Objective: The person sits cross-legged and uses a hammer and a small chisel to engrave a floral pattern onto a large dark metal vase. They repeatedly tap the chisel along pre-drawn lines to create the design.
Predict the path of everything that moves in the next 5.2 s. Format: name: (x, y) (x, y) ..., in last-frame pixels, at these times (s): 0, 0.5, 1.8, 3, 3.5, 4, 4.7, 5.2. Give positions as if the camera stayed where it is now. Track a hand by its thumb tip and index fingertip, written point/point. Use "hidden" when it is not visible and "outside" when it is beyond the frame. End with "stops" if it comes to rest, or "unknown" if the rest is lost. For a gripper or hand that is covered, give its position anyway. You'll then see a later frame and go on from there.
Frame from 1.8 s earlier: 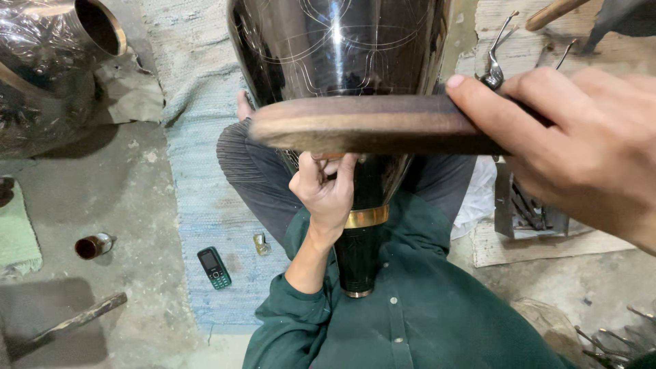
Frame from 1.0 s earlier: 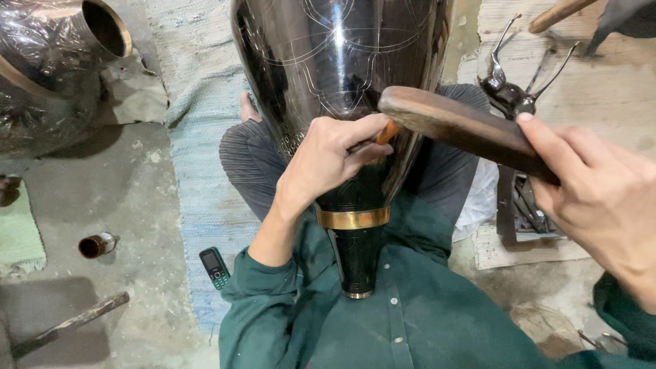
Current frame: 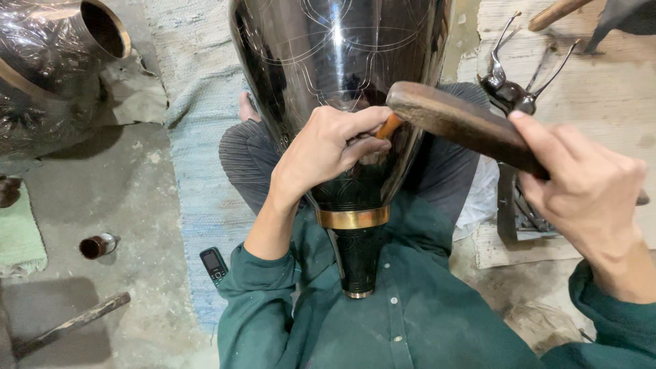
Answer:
flat wooden mallet stick: (497, 137) (493, 139) (559, 145) (417, 222) (417, 222) (418, 209) (467, 158) (526, 126)
small orange-handled chisel: (385, 129) (381, 132) (387, 153) (235, 137) (249, 147) (255, 122) (371, 98) (390, 108)
left hand: (388, 142)/(397, 112) (381, 150)/(393, 114) (384, 168)/(403, 140) (238, 130)/(236, 113) (242, 137)/(245, 127) (281, 130)/(267, 114) (375, 122)/(388, 70) (386, 130)/(406, 87)
right hand: (517, 160)/(526, 115) (507, 163)/(506, 117) (509, 168)/(527, 136) (453, 22)/(411, 11) (458, 9)/outside (404, 211)/(428, 179) (456, 171)/(473, 159) (507, 138)/(531, 127)

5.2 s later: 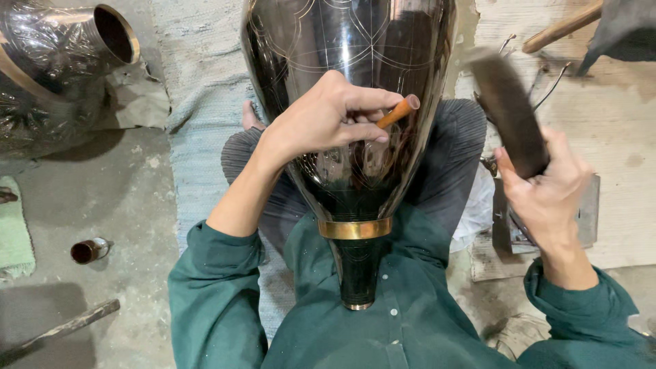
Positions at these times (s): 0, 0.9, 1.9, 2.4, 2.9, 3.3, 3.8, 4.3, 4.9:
flat wooden mallet stick: (520, 138) (485, 169) (476, 155) (534, 112) (443, 70) (457, 52) (483, 73) (499, 131) (514, 151)
small orange-handled chisel: (392, 117) (393, 141) (384, 107) (381, 111) (330, 120) (323, 118) (347, 106) (387, 103) (400, 121)
left hand: (388, 138)/(408, 98) (384, 149)/(411, 127) (378, 127)/(402, 81) (377, 128)/(393, 86) (349, 122)/(327, 105) (344, 118)/(312, 97) (361, 114)/(344, 81) (386, 125)/(404, 78) (393, 137)/(419, 105)
right hand: (501, 150)/(523, 140) (502, 174)/(512, 169) (470, 168)/(491, 153) (516, 137)/(540, 118) (530, 55)/(504, 35) (526, 48)/(499, 20) (542, 83)/(530, 51) (509, 156)/(528, 134) (504, 166)/(523, 153)

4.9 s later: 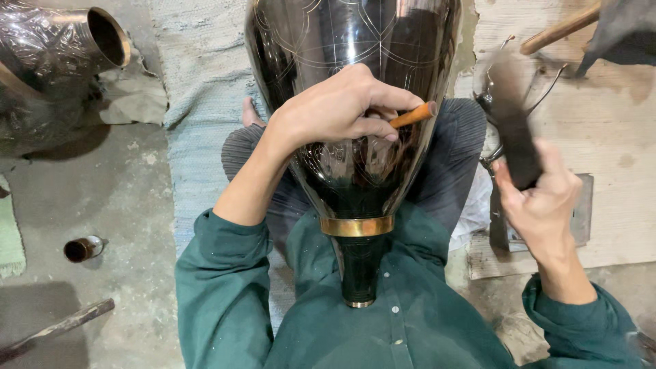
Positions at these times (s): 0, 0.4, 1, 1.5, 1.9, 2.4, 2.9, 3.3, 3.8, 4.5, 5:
flat wooden mallet stick: (518, 149) (478, 153) (499, 192) (540, 160) (517, 101) (501, 69) (495, 90) (501, 106) (497, 114) (510, 160) (529, 177)
small orange-handled chisel: (405, 119) (401, 120) (405, 152) (397, 128) (377, 111) (358, 110) (362, 112) (367, 101) (378, 114) (399, 137) (395, 146)
left hand: (397, 135)/(424, 102) (392, 141)/(419, 107) (387, 158)/(424, 145) (390, 146)/(412, 119) (378, 130)/(390, 92) (365, 129)/(362, 91) (367, 133)/(368, 97) (374, 126)/(377, 86) (380, 134)/(383, 99) (390, 152)/(412, 129) (388, 159)/(414, 138)
right hand: (504, 165)/(523, 152) (490, 172)/(498, 150) (476, 181)/(499, 175) (486, 158)/(516, 148) (522, 125)/(537, 93) (533, 107)/(513, 67) (522, 115)/(523, 73) (523, 131)/(525, 102) (522, 137)/(537, 104) (503, 170)/(523, 161) (501, 176)/(523, 164)

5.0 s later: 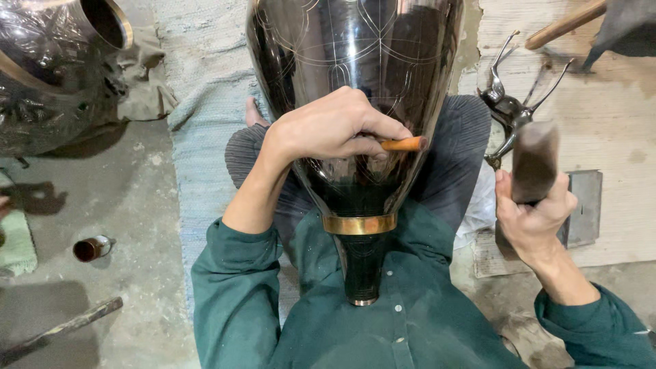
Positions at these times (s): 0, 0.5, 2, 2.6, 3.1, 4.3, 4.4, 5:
flat wooden mallet stick: (533, 176) (488, 130) (516, 163) (477, 158) (488, 153) (440, 75) (449, 68) (477, 82)
small orange-handled chisel: (396, 146) (356, 110) (391, 139) (385, 122) (389, 140) (324, 130) (324, 129) (335, 121)
left hand: (388, 158)/(415, 138) (369, 127)/(362, 88) (383, 153)/(411, 122) (386, 143)/(409, 99) (382, 151)/(407, 122) (345, 132)/(320, 115) (344, 131)/(317, 112) (354, 127)/(338, 98)
right hand: (504, 176)/(527, 164) (512, 154)/(514, 129) (505, 172)/(526, 155) (491, 178)/(500, 156) (505, 159)/(520, 141) (507, 70)/(470, 41) (511, 64)/(477, 36) (540, 95)/(505, 50)

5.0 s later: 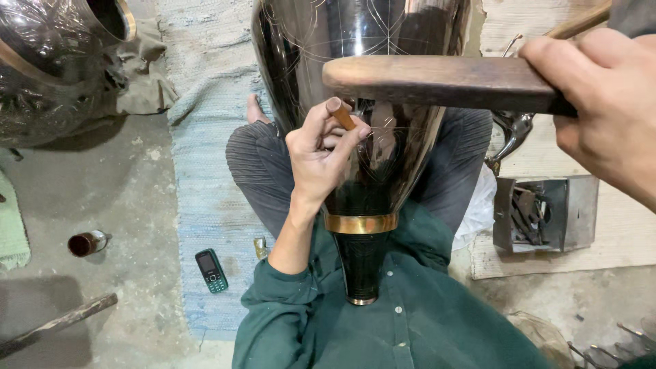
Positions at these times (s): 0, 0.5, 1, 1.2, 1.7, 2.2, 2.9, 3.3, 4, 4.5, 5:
flat wooden mallet stick: (492, 84) (547, 88) (563, 94) (508, 117) (538, 119) (515, 83) (458, 79) (468, 100) (502, 82) (499, 147) (509, 164)
small orange-handled chisel: (345, 120) (378, 109) (391, 117) (379, 116) (395, 125) (376, 122) (357, 129) (362, 132) (367, 125) (395, 136) (401, 148)
left hand: (365, 126)/(349, 97) (385, 128)/(390, 84) (388, 136)/(399, 97) (386, 136)/(393, 96) (392, 144)/(407, 107) (382, 140)/(377, 109) (369, 139)/(360, 125) (372, 144)/(366, 119) (377, 140)/(371, 106) (395, 153)/(407, 122) (399, 162)/(421, 138)
right hand: (556, 99)/(523, 53) (531, 132)/(551, 86) (537, 134)/(553, 99) (536, 148)/(537, 111) (525, 145)/(549, 109) (528, 126)/(528, 84) (520, 113)/(497, 57) (530, 125)/(507, 77) (527, 121)/(527, 77) (524, 167)/(535, 134) (515, 176)/(532, 157)

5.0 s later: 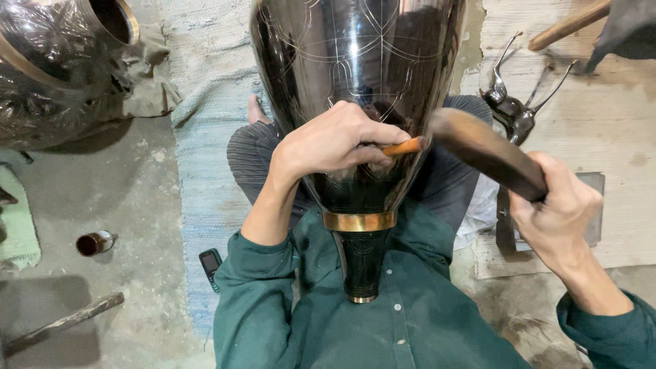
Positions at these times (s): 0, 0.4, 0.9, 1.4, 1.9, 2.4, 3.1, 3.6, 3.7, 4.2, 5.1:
flat wooden mallet stick: (507, 164) (497, 138) (498, 75) (481, 92) (526, 181) (504, 116) (478, 104) (489, 119) (489, 134) (523, 190) (488, 98)
small orange-handled chisel: (398, 149) (355, 130) (353, 132) (360, 134) (405, 156) (390, 139) (354, 141) (370, 139) (378, 137) (407, 161) (358, 145)
left hand: (395, 162)/(417, 138) (371, 140)/(359, 106) (365, 141)/(352, 113) (374, 144)/(362, 124) (397, 167)/(431, 144) (387, 155)/(397, 123) (370, 146)/(354, 126) (380, 149)/(368, 133) (383, 153)/(377, 131) (395, 171)/(425, 151) (370, 150)/(357, 134)
right hand: (514, 176)/(530, 156) (525, 162)/(524, 129) (532, 112)/(522, 71) (532, 121)/(519, 80) (498, 166)/(520, 156) (513, 146)/(522, 114) (530, 126)/(510, 82) (521, 148)/(521, 110) (525, 163)/(530, 124) (495, 192)/(515, 178) (525, 134)/(518, 91)

